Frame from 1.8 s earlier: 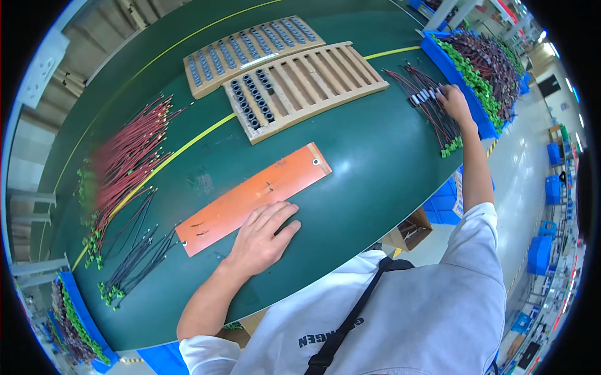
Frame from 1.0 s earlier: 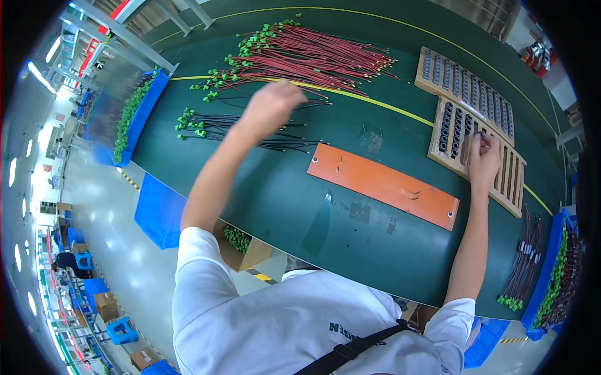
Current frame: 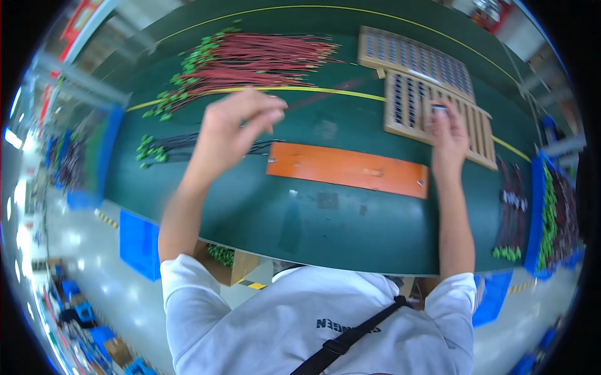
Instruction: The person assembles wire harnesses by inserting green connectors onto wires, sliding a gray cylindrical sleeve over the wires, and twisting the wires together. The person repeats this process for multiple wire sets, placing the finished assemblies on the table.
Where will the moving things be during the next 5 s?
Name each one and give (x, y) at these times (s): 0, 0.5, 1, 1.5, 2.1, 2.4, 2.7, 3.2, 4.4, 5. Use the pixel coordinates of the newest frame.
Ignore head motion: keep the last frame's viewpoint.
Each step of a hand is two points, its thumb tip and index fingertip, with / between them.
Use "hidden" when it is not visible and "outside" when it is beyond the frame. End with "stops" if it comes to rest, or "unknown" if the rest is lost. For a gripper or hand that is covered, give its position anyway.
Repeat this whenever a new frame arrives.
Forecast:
gray cylindrical sleeve: (439, 110) (429, 150) (433, 148) (413, 155) (389, 171) (388, 169) (363, 171) (348, 155) stops
red and black wire pair with green connectors: (277, 109) (338, 157) (339, 157) (341, 161) (353, 172) (373, 169) (373, 171) (363, 157) stops
left hand: (269, 115)/(275, 104) (339, 160)/(344, 155) (340, 159)/(345, 154) (344, 162)/(346, 159) (351, 175)/(353, 173) (336, 173)/(345, 155) (317, 185)/(332, 149) (282, 164)/(291, 146) (293, 162)/(297, 142) (287, 167)/(289, 158)
right hand: (440, 114)/(441, 102) (434, 153)/(431, 137) (437, 152)/(434, 136) (418, 158)/(414, 143) (395, 168)/(384, 158) (391, 170)/(378, 161) (358, 174)/(346, 166) (346, 152)/(337, 144) (345, 155)/(337, 149) (342, 157)/(335, 151)

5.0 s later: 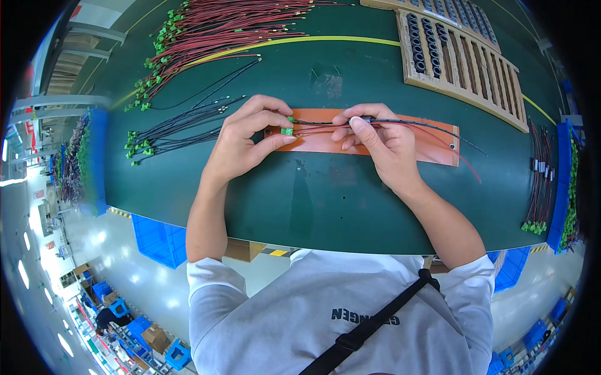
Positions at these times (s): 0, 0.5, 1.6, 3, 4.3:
gray cylindrical sleeve: (362, 121) (355, 124) (347, 138) (347, 125) (358, 133)
red and black wire pair with green connectors: (380, 121) (375, 123) (345, 110) (334, 92) (374, 138)
left hand: (287, 138)/(288, 127) (294, 135)/(292, 111) (245, 105)/(250, 93) (335, 135)/(341, 133) (382, 136)/(388, 137)
right hand: (356, 121)/(345, 112) (346, 126)/(338, 124) (342, 122)/(347, 128) (359, 111)/(349, 110) (405, 136)/(403, 133)

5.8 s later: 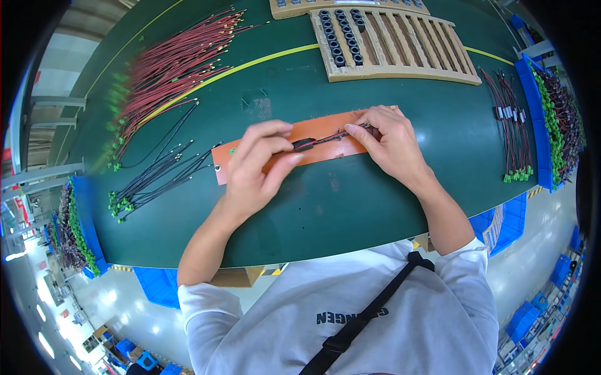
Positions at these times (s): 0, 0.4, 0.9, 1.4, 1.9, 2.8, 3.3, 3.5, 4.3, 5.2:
gray cylindrical sleeve: (303, 144) (302, 142) (317, 138) (327, 138) hidden hidden (327, 132) (317, 142) (320, 150) (302, 136)
red and black wire pair with green connectors: (308, 143) (305, 142) (317, 138) (327, 138) (372, 128) (370, 120) (336, 130) (329, 140) (328, 146) (307, 127)
left hand: (290, 149)/(289, 143) (300, 153)/(294, 149) (315, 144)/(310, 129) (324, 143)/(319, 121) (365, 132)/(359, 134) (368, 119)/(365, 131) (325, 132)/(331, 121) (315, 144)/(324, 132) (321, 162)/(325, 141) (305, 148)/(286, 110)
right hand: (349, 128)/(359, 129) (355, 128)/(366, 131) (357, 131)/(365, 133) (373, 123)/(387, 132) (378, 123)/(389, 132) (372, 112)/(382, 123) (376, 108)/(388, 114) (370, 138)/(392, 129) (373, 107)/(379, 113) (314, 139)/(304, 133)

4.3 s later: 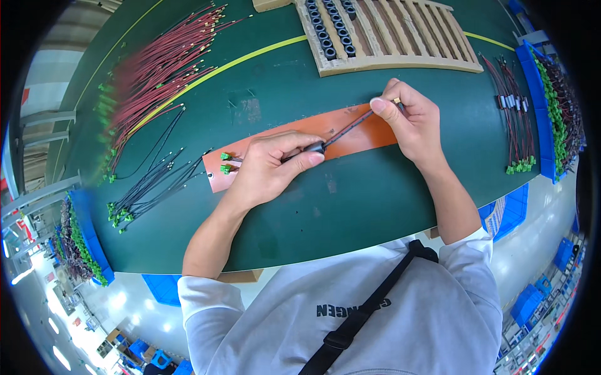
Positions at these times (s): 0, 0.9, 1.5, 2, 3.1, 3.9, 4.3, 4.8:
gray cylindrical sleeve: (316, 149) (294, 139) (516, 67) (499, 102) hidden hidden hidden hidden
red and black wire pair with green connectors: (323, 145) (299, 128) (516, 68) (501, 110) hidden hidden hidden hidden
gray cylindrical sleeve: (352, 15) (352, 15) (352, 15) (352, 15) (366, 5) (358, 5) (361, 5) (383, 8)
red and black wire pair with green connectors: hidden hidden hidden hidden (146, 127) (150, 145) (67, 182) (132, 140)
left hand: (316, 163)/(320, 140) (298, 150)/(275, 113) (323, 202)/(338, 211) (326, 175)/(337, 170) (151, 123)/(154, 110) (154, 147)/(152, 139) (74, 176)/(74, 170) (144, 125)/(142, 116)
right hand: (370, 103)/(376, 108) (307, 142)/(296, 135) (521, 69)/(510, 62) (510, 93)/(512, 96) (360, 1)/(369, 3) (354, 5)/(363, 6) (354, 4)/(363, 5) (399, 6)/(379, 2)

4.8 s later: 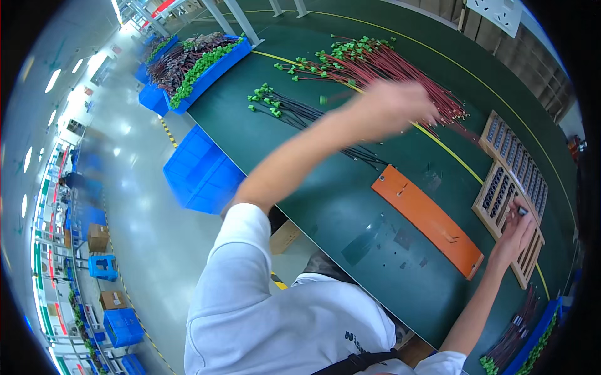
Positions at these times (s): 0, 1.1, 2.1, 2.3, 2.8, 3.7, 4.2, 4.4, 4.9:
gray cylindrical sleeve: (522, 211) (514, 240) (501, 241) (517, 245) (463, 234) (448, 210) stops
red and black wire pair with green connectors: (404, 111) (435, 211) (441, 222) (455, 220) (462, 250) (448, 227) stops
left hand: (419, 118)/(427, 117) (446, 221)/(452, 221) (446, 227)/(457, 219) (447, 218)/(444, 219) (423, 225)/(429, 221) (390, 179)/(401, 177) (393, 184)/(403, 179) (390, 183)/(402, 178) (395, 181)/(401, 177)
right hand: (528, 217)/(522, 205) (499, 251)/(496, 237) (494, 249)/(481, 238) (507, 252)/(496, 242) (458, 234)/(440, 226) (447, 211)/(430, 207) (447, 211)/(430, 205) (446, 212)/(429, 206) (441, 212)/(428, 205)

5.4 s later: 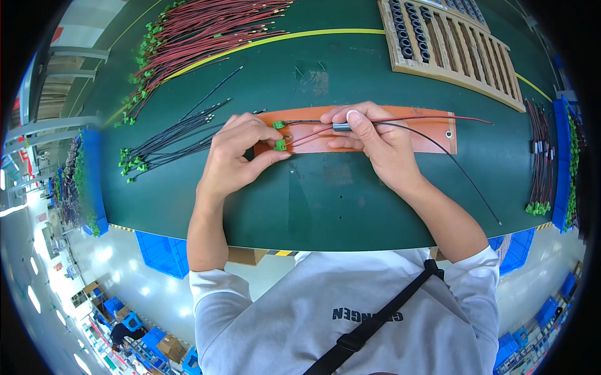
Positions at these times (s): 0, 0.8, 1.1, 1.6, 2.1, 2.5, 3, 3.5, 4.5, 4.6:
gray cylindrical sleeve: (342, 127) (338, 126) (337, 130) (335, 138) (333, 146) (339, 133) (337, 134) (338, 132) (339, 131) (329, 132)
red and black wire pair with green connectors: (377, 122) (378, 123) (382, 126) (307, 113) (320, 115) (315, 80) (311, 81) (316, 86) (329, 99) (315, 100)
left hand: (280, 156)/(275, 133) (281, 144)/(279, 130) (284, 140)/(282, 117) (308, 135)/(323, 111) (218, 108)/(223, 91) (308, 145)/(302, 137) (303, 141)/(295, 136) (312, 148)/(308, 146) (331, 143)/(327, 141) (322, 143)/(316, 144)
right hand: (352, 113)/(335, 118) (350, 117)/(332, 119) (342, 122)/(329, 124) (323, 143)/(323, 139) (332, 132)/(331, 136) (338, 113)/(330, 125) (336, 112)/(331, 126) (337, 110)/(333, 125) (343, 114)/(335, 119) (338, 116)/(328, 123)

